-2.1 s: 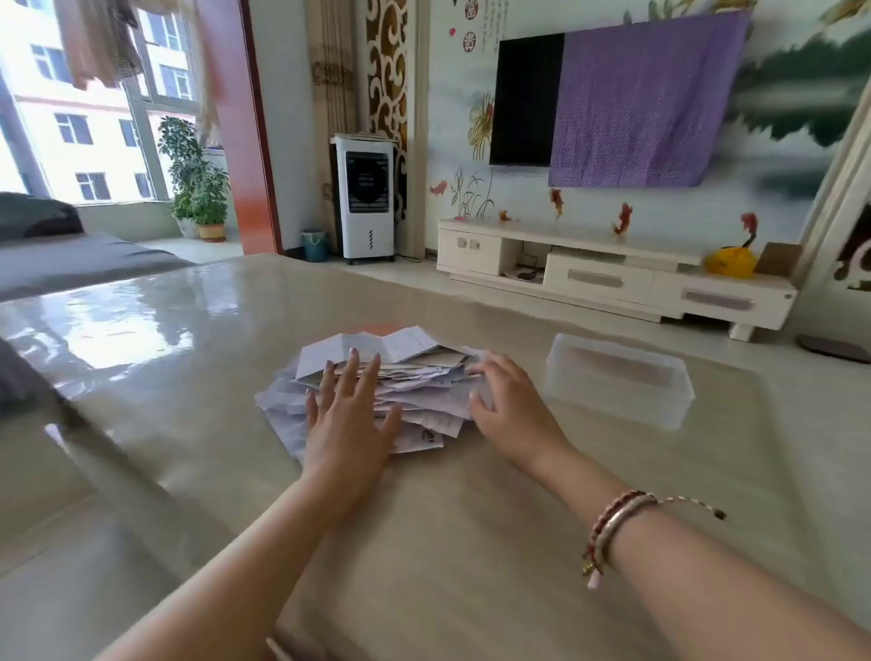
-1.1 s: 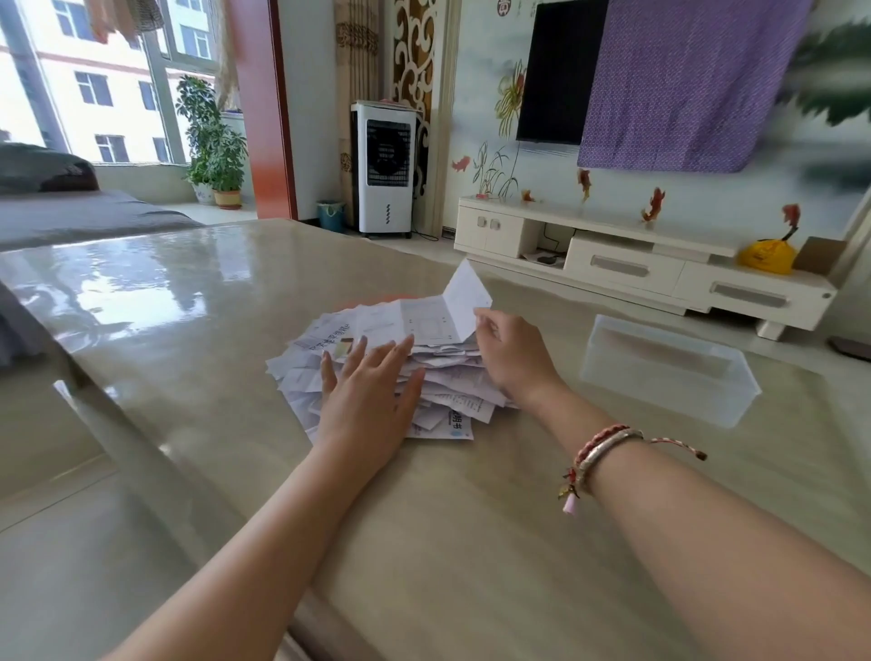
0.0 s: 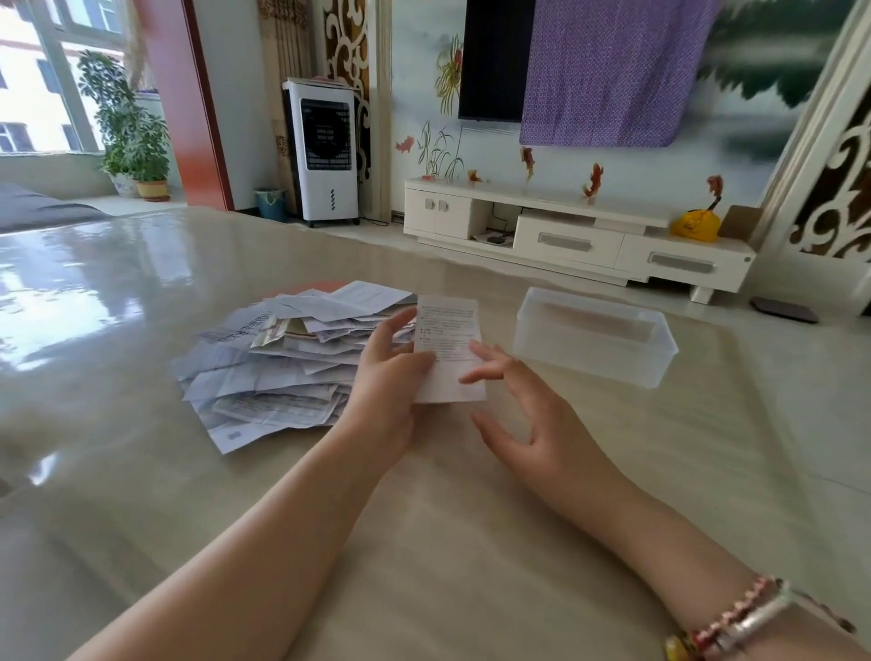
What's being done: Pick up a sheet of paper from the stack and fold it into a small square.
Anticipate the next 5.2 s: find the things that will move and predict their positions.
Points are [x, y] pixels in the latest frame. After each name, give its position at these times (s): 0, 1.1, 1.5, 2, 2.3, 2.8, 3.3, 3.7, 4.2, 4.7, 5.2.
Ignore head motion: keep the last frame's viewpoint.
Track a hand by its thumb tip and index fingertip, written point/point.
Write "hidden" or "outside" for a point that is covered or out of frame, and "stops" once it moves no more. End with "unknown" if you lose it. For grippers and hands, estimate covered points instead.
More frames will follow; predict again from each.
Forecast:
white printed paper leaflet: [448, 349] [466, 324] [471, 315] [471, 315] [471, 315] hidden hidden hidden hidden hidden hidden
white printed paper leaflet: [351, 298] [351, 298] [339, 296] [380, 274] [341, 293] [433, 284] [445, 316] [445, 305] [445, 305] hidden hidden
white printed paper leaflet: hidden hidden hidden [269, 293] [269, 293] [269, 293] [269, 293] [269, 293] [280, 299] [317, 267] [343, 255]
left hand: [431, 363]/[426, 314] [315, 341]/[320, 304] [309, 344]/[312, 309] [334, 288]/[320, 296] [352, 304]/[359, 294] [406, 317]/[390, 276] [411, 384]/[386, 327] [394, 373]/[375, 319] [372, 370]/[356, 324] [319, 293]/[302, 270] [357, 273]/[332, 280]
right hand: [471, 412]/[461, 390] [430, 280]/[431, 261] [384, 301]/[399, 304] [448, 280]/[439, 270] [367, 332]/[347, 328] [468, 305]/[456, 287] [479, 332]/[467, 334] [377, 270]/[379, 256] [353, 301]/[370, 303] [420, 260]/[412, 283] [460, 265]/[435, 262]

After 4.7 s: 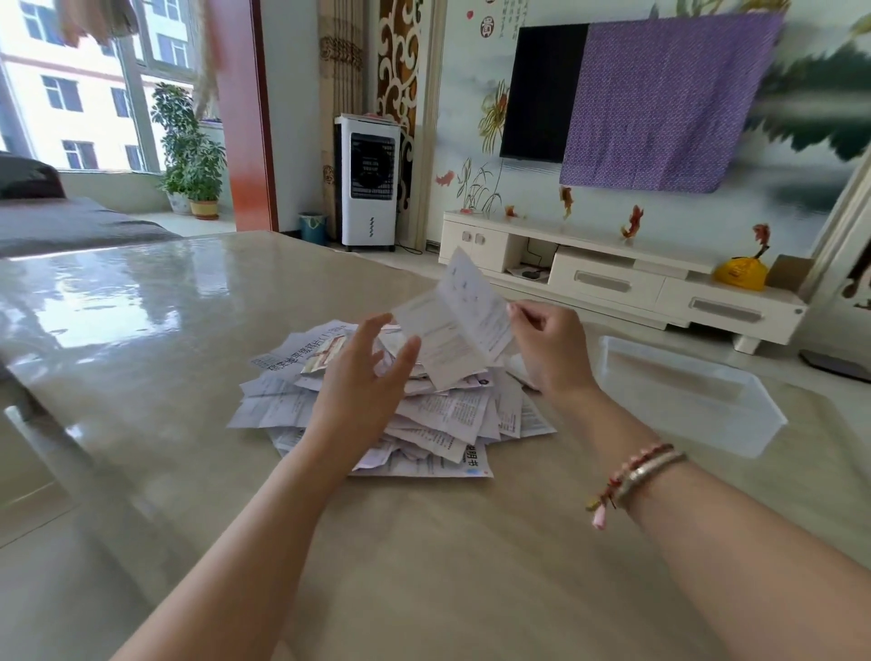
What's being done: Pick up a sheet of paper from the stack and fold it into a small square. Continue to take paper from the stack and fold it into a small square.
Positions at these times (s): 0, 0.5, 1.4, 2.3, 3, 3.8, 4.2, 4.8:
white printed paper leaflet: [456, 322] [500, 318] [552, 340] [540, 345] [538, 362] stops
cream printed paper slip: hidden hidden [453, 344] [462, 373] [620, 476] [586, 476] [592, 479] [593, 474]
left hand: [419, 337]/[396, 310] [462, 321]/[422, 322] [453, 373]/[451, 343] [475, 386]/[461, 356] [558, 486]/[579, 478] [567, 492]/[567, 464] [580, 497]/[580, 483] [584, 484]/[564, 485]
right hand: [512, 307]/[499, 329] [564, 318]/[541, 314] [562, 356]/[543, 348] [532, 367]/[520, 375] [627, 481]/[620, 421] [615, 487]/[615, 433] [617, 507]/[598, 469] [610, 499]/[594, 467]

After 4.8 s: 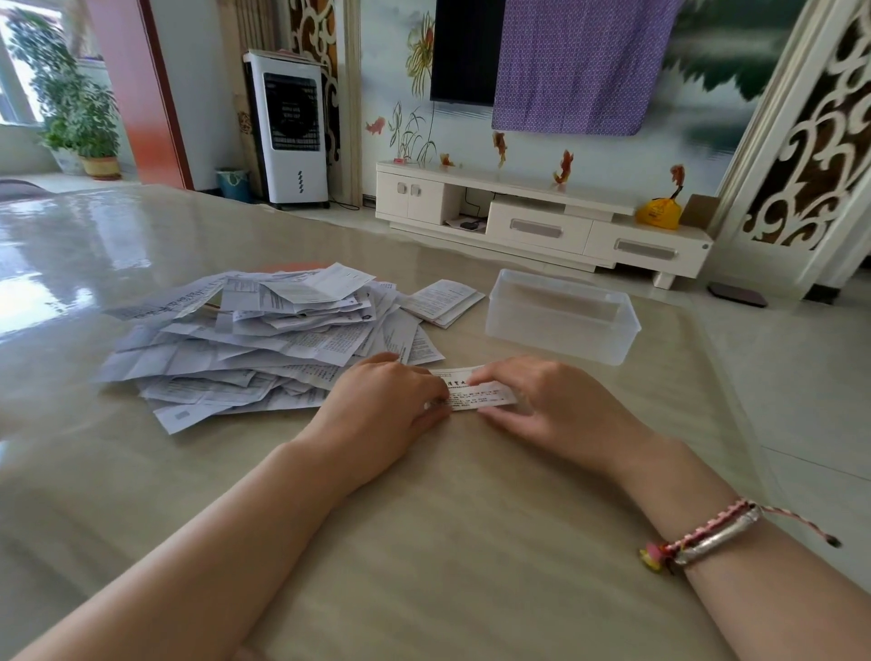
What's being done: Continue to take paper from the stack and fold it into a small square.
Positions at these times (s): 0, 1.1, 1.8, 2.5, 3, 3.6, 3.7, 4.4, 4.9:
cream printed paper slip: [470, 388] [478, 406] [485, 339] [474, 334] [467, 331] [467, 331] [467, 331] hidden hidden
small paper slip with diagrams: [320, 284] [320, 284] [320, 284] [320, 284] [277, 306] [400, 333] [401, 337] [435, 327] [450, 329]
white paper sheet: hidden hidden hidden hidden hidden [272, 308] [272, 308] [293, 306] [402, 344]
left hand: [452, 396]/[443, 402] [455, 415]/[466, 400] [383, 356]/[396, 347] [307, 337]/[319, 308] [249, 362]/[253, 315] [368, 322]/[353, 309] [369, 331]/[361, 313] [322, 339]/[301, 284] [395, 356]/[401, 383]
right hand: [480, 408]/[468, 382] [477, 407]/[471, 361] [517, 359]/[512, 363] [412, 293]/[402, 284] [300, 314]/[311, 309] [408, 339]/[400, 324] [412, 350]/[421, 309] [444, 337]/[441, 342] [439, 361]/[438, 288]

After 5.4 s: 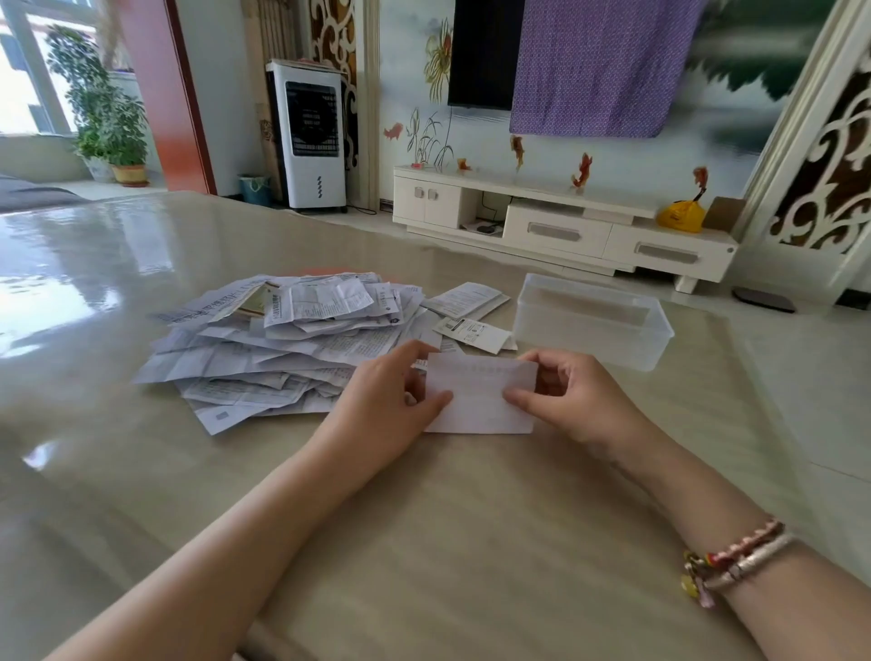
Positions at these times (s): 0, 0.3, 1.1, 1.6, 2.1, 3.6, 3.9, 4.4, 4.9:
white paper sheet: [479, 394] [470, 407] [477, 406] [480, 419] [473, 417] [464, 376] [477, 335] [492, 330] [502, 328]
white paper sheet: [320, 298] [320, 298] [320, 298] [320, 298] [320, 298] [320, 298] [320, 298] [329, 298] [468, 400]
left hand: [451, 393]/[445, 362] [437, 405]/[450, 361] [454, 391]/[455, 401] [452, 414]/[469, 403] [462, 428]/[479, 417] [348, 338]/[343, 298] [343, 343]/[351, 314] [331, 362]/[347, 354] [429, 436]/[455, 429]
right hand: [502, 394]/[503, 380] [494, 407]/[488, 351] [500, 401]/[491, 400] [498, 415]/[485, 385] [511, 419]/[486, 418] [482, 385]/[468, 378] [495, 342]/[484, 346] [502, 325]/[482, 308] [525, 413]/[502, 397]

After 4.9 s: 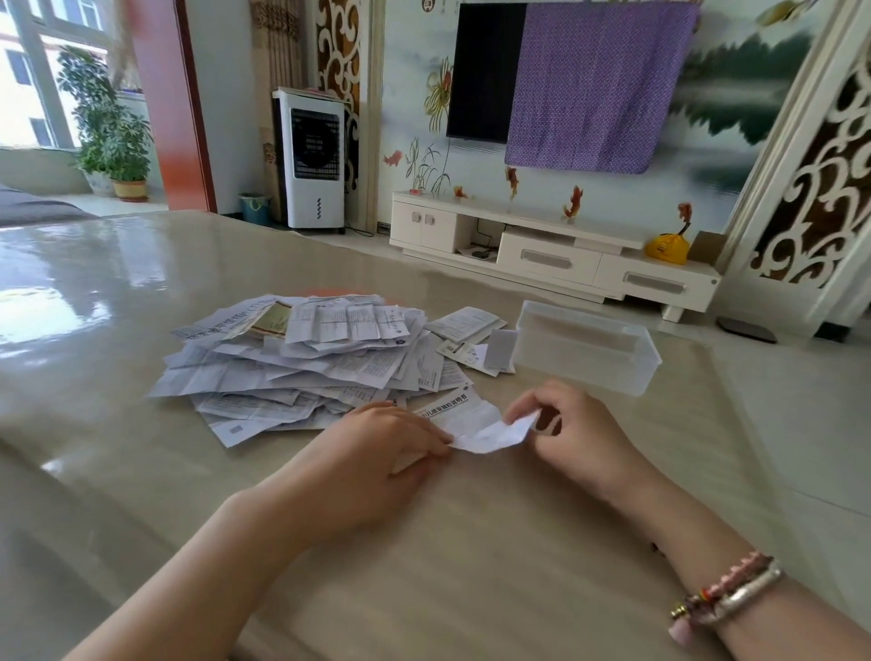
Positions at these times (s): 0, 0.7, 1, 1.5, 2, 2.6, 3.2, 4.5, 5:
white paper sheet: [472, 420] [478, 429] [484, 437] [483, 432] [490, 444] [486, 444] [495, 440] [463, 342] [464, 348]
left hand: [435, 453]/[459, 447] [444, 437]/[451, 369] [463, 444]/[463, 440] [460, 437]/[464, 434] [455, 445]/[473, 442] [469, 450]/[478, 443] [475, 464]/[488, 459] [347, 345]/[372, 317] [375, 366]/[373, 341]
right hand: [524, 434]/[503, 417] [502, 433]/[513, 408] [494, 464]/[488, 429] [508, 431]/[494, 422] [511, 442]/[501, 423] [525, 456]/[491, 440] [494, 440]/[483, 407] [493, 357]/[479, 349] [468, 358]/[461, 365]

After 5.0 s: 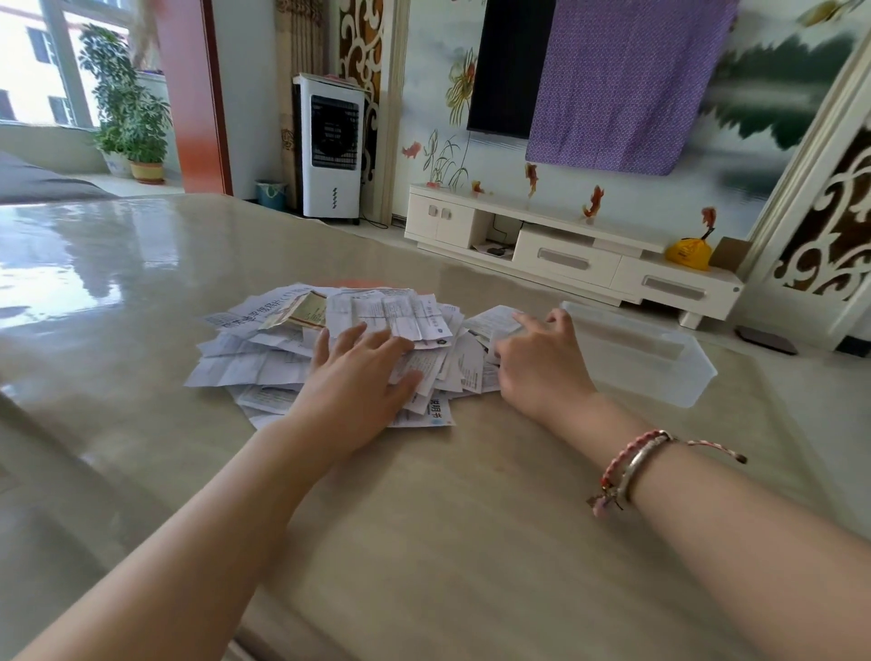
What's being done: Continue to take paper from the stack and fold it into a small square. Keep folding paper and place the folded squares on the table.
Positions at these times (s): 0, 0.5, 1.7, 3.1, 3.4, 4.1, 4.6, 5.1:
white creased printed sheet: [388, 318] [405, 327] [561, 430] [557, 449] [545, 450] [554, 457] [527, 451] [526, 449]
left hand: [420, 364]/[415, 337] [430, 380]/[432, 358] [545, 506]/[525, 443] [525, 429]/[532, 433] [515, 437]/[516, 400] [520, 461]/[537, 460] [489, 442]/[523, 421] [462, 446]/[513, 430]
right hand: [511, 360]/[502, 366] [552, 414]/[535, 410] [578, 444]/[564, 434] [573, 435]/[582, 445] [569, 444]/[583, 429] [589, 459]/[563, 452] [532, 452]/[537, 397] [545, 465]/[527, 457]

